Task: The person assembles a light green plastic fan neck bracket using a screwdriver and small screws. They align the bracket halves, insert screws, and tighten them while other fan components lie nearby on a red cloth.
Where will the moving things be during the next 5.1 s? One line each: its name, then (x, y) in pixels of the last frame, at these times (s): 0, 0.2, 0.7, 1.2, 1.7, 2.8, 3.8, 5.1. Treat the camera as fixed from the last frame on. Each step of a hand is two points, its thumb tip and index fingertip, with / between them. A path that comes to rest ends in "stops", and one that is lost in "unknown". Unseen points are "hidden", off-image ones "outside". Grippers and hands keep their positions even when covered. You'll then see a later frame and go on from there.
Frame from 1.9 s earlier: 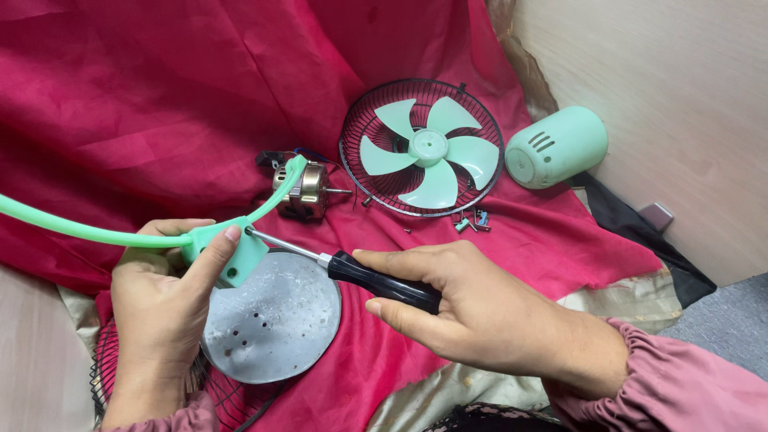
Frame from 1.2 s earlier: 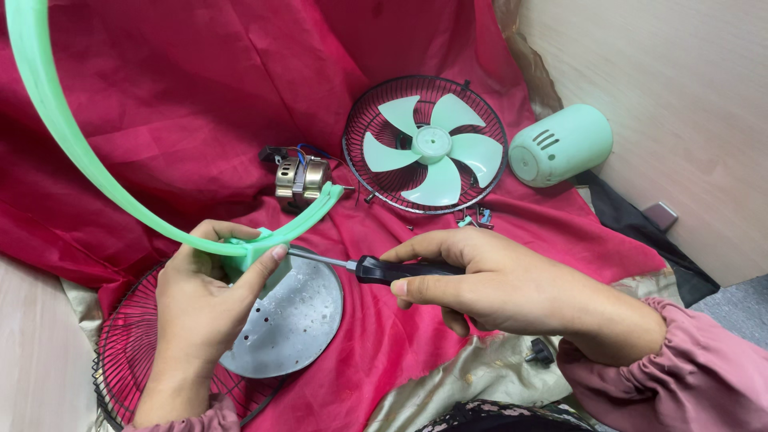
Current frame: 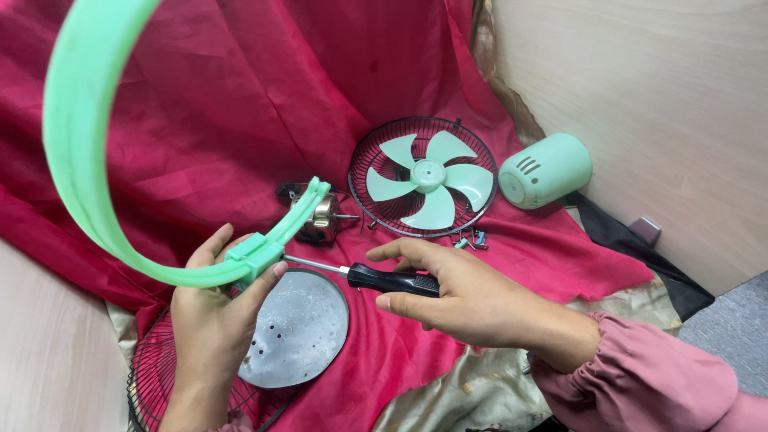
light green curved fan neck bracket: (252, 257) (254, 251) (245, 256) (237, 261) (243, 257) (236, 259) (246, 261) (118, 261)
black-handled screwdriver: (364, 276) (361, 270) (354, 274) (348, 276) (356, 269) (348, 273) (352, 272) (344, 233)
left hand: (284, 264)/(231, 223) (284, 256)/(261, 232) (268, 258)/(238, 231) (258, 259)/(247, 251) (269, 259)/(246, 243) (254, 259)/(242, 239) (266, 266)/(256, 240) (97, 278)/(151, 225)
right hand: (386, 305)/(370, 257) (379, 303)/(365, 265) (374, 305)/(360, 272) (368, 306)/(355, 272) (379, 295)/(359, 257) (373, 270)/(349, 268) (377, 284)/(360, 278) (389, 250)/(357, 230)

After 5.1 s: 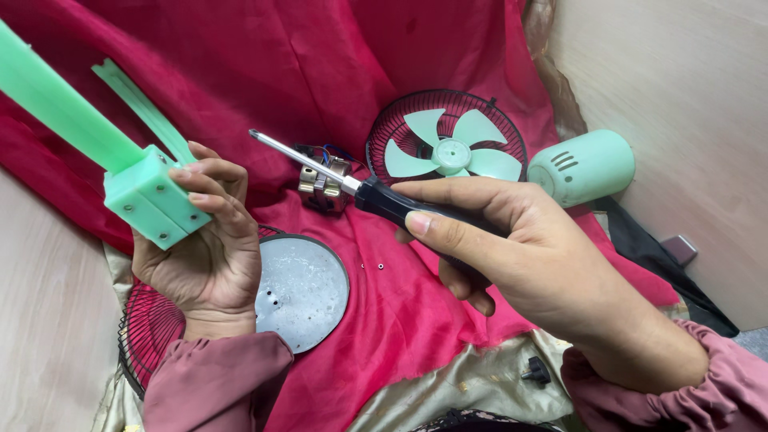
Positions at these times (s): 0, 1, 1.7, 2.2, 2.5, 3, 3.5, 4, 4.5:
light green curved fan neck bracket: (150, 192) (201, 188) (258, 192) (266, 194) (271, 195) (265, 189) (276, 194) (275, 193) (272, 205)
black-handled screwdriver: (378, 198) (369, 212) (366, 212) (366, 196) (369, 195) (368, 193) (372, 192) (374, 189) (373, 210)
left hand: (128, 205)/(185, 161) (151, 192)/(200, 160) (264, 182)/(245, 165) (265, 183)/(255, 168) (273, 181)/(262, 172) (257, 175)/(265, 168) (281, 180)/(268, 167) (284, 182)/(265, 163) (284, 197)/(264, 182)
right hand: (424, 222)/(391, 198) (410, 244)/(385, 212) (388, 246)/(374, 202) (401, 239)/(367, 197) (399, 230)/(371, 200) (390, 220)/(373, 180) (393, 207)/(380, 179) (384, 185)/(378, 180) (394, 199)/(383, 207)

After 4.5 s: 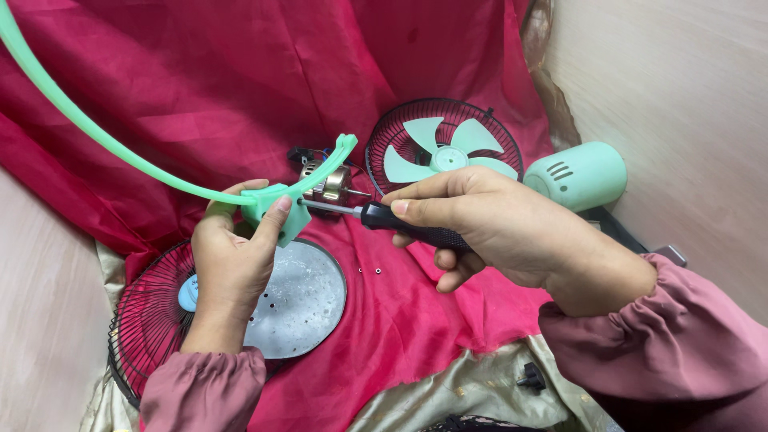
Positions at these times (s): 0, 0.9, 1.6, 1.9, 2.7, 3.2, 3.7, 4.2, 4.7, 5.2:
light green curved fan neck bracket: (272, 209) (266, 236) (271, 243) (270, 245) (275, 259) (287, 269) (290, 274) (286, 270) (279, 257) (286, 245)
black-handled screwdriver: (377, 215) (361, 261) (363, 265) (364, 271) (368, 281) (369, 288) (365, 285) (370, 285) (370, 272) (369, 260)
left hand: (286, 201)/(264, 187) (279, 231)/(259, 212) (299, 245)/(275, 213) (293, 239)/(270, 228) (272, 247)/(265, 238) (298, 275)/(275, 247) (291, 276)/(283, 256) (296, 274)/(282, 250) (286, 261)/(276, 240) (285, 248)/(283, 236)
right hand: (399, 205)/(386, 212) (385, 292)/(370, 253) (374, 285)/(366, 266) (380, 292)/(372, 271) (385, 309)/(369, 277) (386, 315)/(376, 280) (384, 311)/(373, 275) (390, 307)/(385, 288) (390, 288)/(375, 270) (388, 284)/(380, 260)

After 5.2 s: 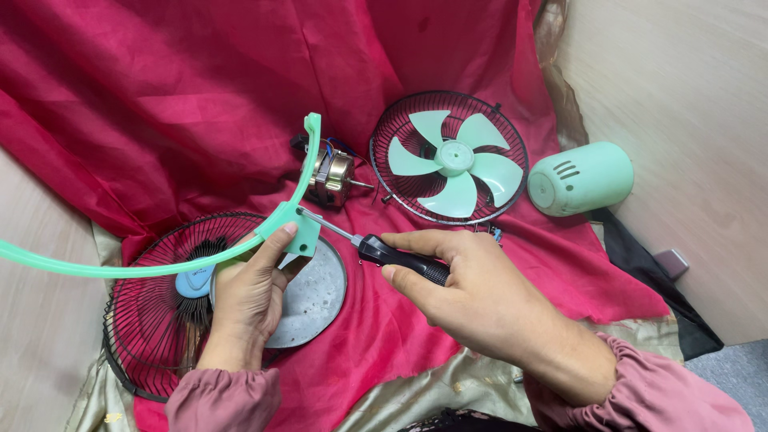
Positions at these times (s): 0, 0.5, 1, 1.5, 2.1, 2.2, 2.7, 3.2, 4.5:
light green curved fan neck bracket: (288, 228) (288, 222) (282, 208) (281, 209) (286, 259) (295, 260) (379, 278) (328, 229) (329, 238)
black-handled screwdriver: (373, 248) (379, 222) (373, 209) (383, 206) (468, 187) (476, 188) (453, 235) (484, 243) (429, 266)
left hand: (287, 231)/(285, 218) (290, 222)/(288, 206) (290, 207)/(286, 188) (283, 205)/(281, 190) (295, 250)/(289, 249) (296, 252)/(300, 254) (381, 272)/(388, 272) (312, 224)/(325, 201) (321, 238)/(319, 211)
right hand: (391, 275)/(384, 248) (395, 237)/(372, 206) (399, 227)/(381, 195) (403, 209)/(385, 209) (469, 205)/(479, 221) (479, 208)/(481, 221) (422, 250)/(415, 252) (460, 253)/(467, 257) (444, 288)/(445, 259)

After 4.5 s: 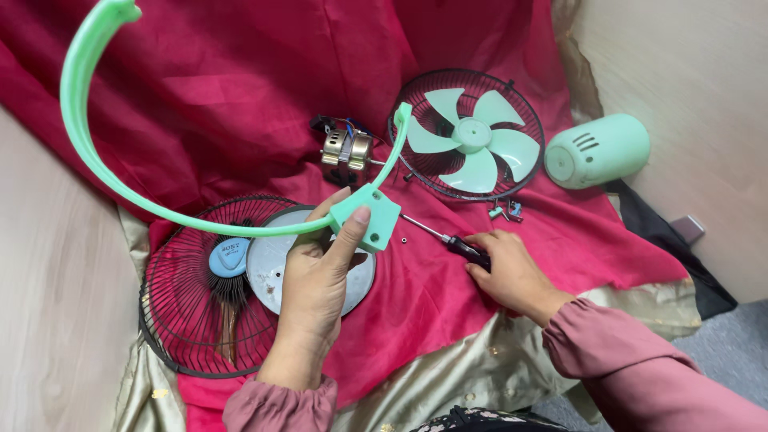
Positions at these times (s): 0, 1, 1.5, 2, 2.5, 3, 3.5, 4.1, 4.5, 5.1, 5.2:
light green curved fan neck bracket: (364, 216) (368, 200) (386, 196) (396, 197) (359, 203) (344, 212) (349, 214) (347, 216) (342, 216) (317, 218) (321, 214)
black-handled screwdriver: (454, 244) (485, 212) stops
left hand: (360, 215)/(350, 191) (381, 213)/(358, 189) (382, 204)/(381, 195) (391, 206)/(392, 196) (360, 212)/(347, 198) (344, 219)/(336, 213) (352, 221)/(343, 214) (352, 223)/(339, 213) (346, 222)/(335, 213) (326, 222)/(310, 213) (332, 222)/(313, 208)
right hand: (467, 266)/(466, 238) (402, 203)/(395, 167) (405, 231)/(404, 160) (419, 227)/(416, 167) (400, 284)/(381, 261) (392, 277)/(377, 241) (416, 254)/(404, 237) (410, 280)/(398, 265) (414, 255)/(413, 240) (419, 255)/(407, 240) (414, 257)/(402, 244)

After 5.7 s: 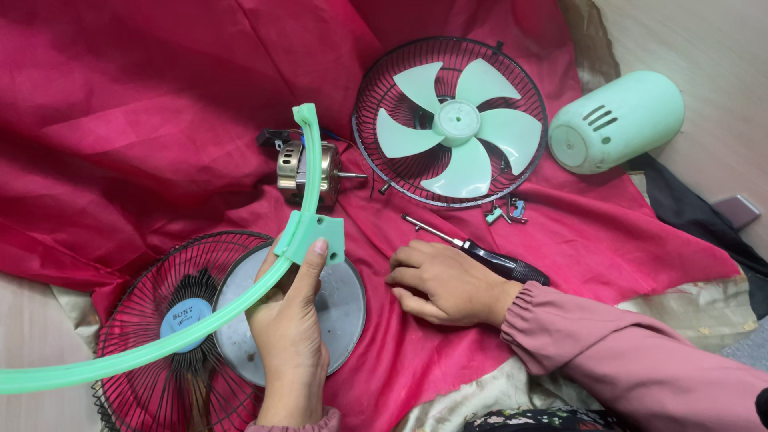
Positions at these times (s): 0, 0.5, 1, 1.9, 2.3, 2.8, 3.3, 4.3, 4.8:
light green curved fan neck bracket: (310, 239) (308, 242) (314, 242) (288, 242) (298, 238) (289, 241) (334, 176) (357, 140) (338, 137)
black-handled screwdriver: (476, 252) (476, 252) (476, 252) (476, 252) (458, 255) (469, 262) stops
left hand: (322, 247)/(300, 222) (317, 251)/(299, 229) (324, 251)/(305, 228) (301, 246)/(281, 226) (312, 246)/(289, 222) (302, 250)/(280, 227) (332, 188)/(329, 172) (357, 150)/(360, 146) (325, 139)/(342, 150)
right hand: (399, 296)/(393, 285) (397, 294)/(396, 263) (396, 294)/(390, 285) (433, 240)/(437, 214) (437, 261)/(425, 247) (465, 219)/(462, 209) (505, 210)/(495, 199) (504, 214)/(506, 198) (503, 216)/(503, 212)

